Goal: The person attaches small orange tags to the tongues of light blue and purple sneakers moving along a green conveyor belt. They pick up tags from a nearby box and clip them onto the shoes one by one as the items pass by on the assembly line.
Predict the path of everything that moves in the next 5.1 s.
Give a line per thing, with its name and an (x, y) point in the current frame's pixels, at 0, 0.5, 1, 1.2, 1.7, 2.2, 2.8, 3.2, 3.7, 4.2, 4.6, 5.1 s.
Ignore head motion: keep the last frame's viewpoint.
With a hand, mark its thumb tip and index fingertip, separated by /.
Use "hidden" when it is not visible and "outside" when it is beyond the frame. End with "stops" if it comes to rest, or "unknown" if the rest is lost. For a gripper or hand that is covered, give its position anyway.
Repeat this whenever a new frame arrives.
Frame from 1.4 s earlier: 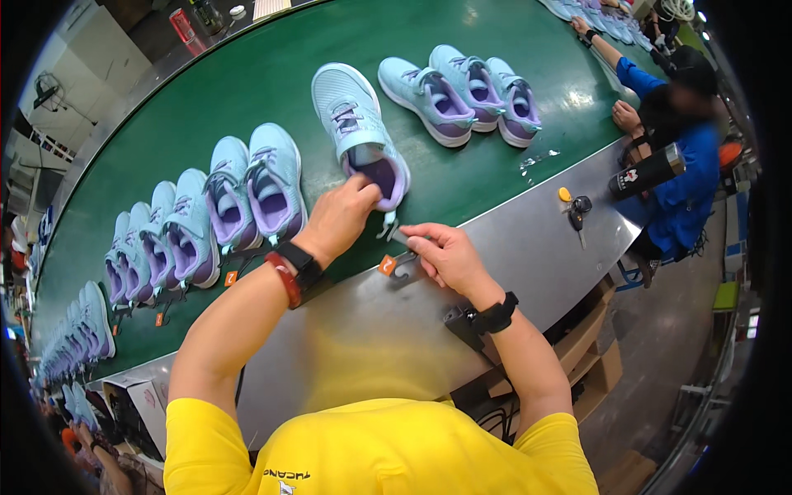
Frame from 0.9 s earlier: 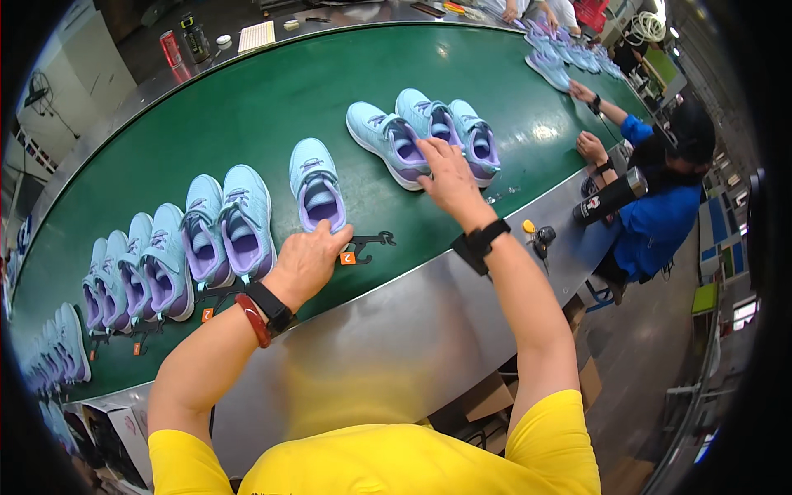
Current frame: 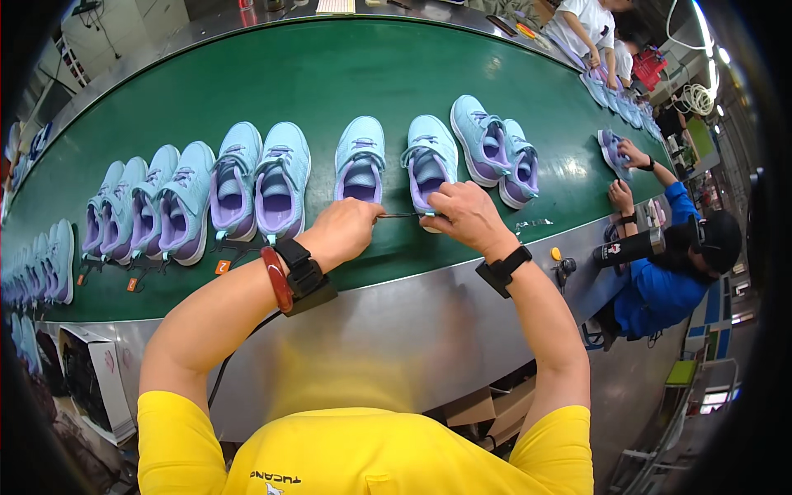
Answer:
light blue and purple sneaker: (360, 163) (353, 157) (282, 179) stops
light blue and purple sneaker: (432, 163) (402, 155) (327, 170) stops
black shoe hanger with orange tag: (396, 215) (384, 226) (304, 244) stops
bundle of black plastic hangers: hidden hidden hidden hidden hidden hidden hidden hidden hidden hidden (547, 427) (544, 349)
left hand: (372, 220)/(378, 216) (360, 225)/(378, 209) (376, 280)/(417, 264) (421, 316)/(460, 309) (521, 350)/(546, 339) (512, 311)/(555, 292) (520, 321)/(564, 306) (524, 322)/(563, 304) (522, 320)/(559, 298) (518, 323)/(560, 304) (511, 331)/(546, 303) (580, 348)/(584, 293)
right hand: (427, 222)/(441, 209) (417, 209)/(413, 195) (477, 342)/(500, 314) (475, 345)/(498, 325) (473, 342)/(496, 324) (526, 425)/(527, 425) (483, 417)/(497, 418) (472, 410)/(488, 408) (480, 403)/(478, 401) (486, 416)/(493, 418) (543, 429)/(545, 429) (537, 380)/(549, 358)

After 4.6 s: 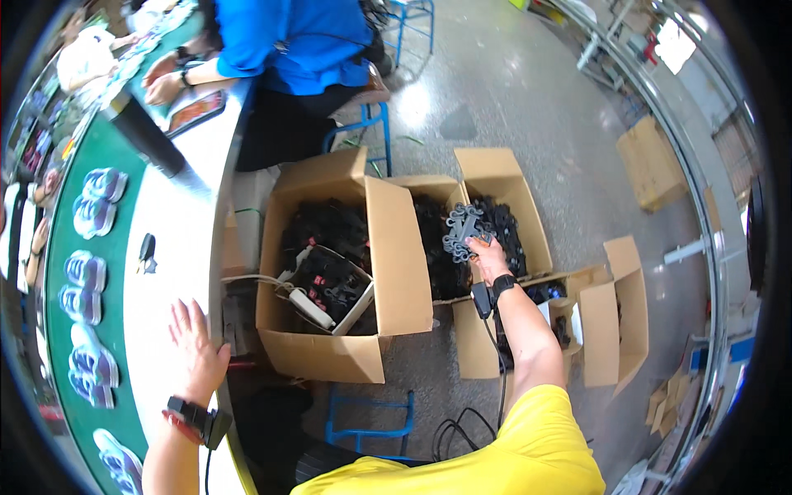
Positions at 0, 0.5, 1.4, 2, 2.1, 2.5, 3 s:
bundle of black plastic hangers: (467, 231) (171, 411) (184, 462) (187, 463) (186, 460) (180, 450) (176, 439)
left hand: (223, 349)/(190, 301) (128, 430)/(95, 381) (169, 461)/(163, 452) (165, 463)/(159, 456) (165, 462)/(155, 453) (170, 457)/(160, 444) (180, 449)/(158, 434)
right hand: (465, 242)/(470, 235) (210, 430)/(183, 406) (216, 475)/(156, 454) (215, 467)/(161, 444) (214, 464)/(163, 443) (211, 466)/(165, 428) (208, 453)/(146, 425)

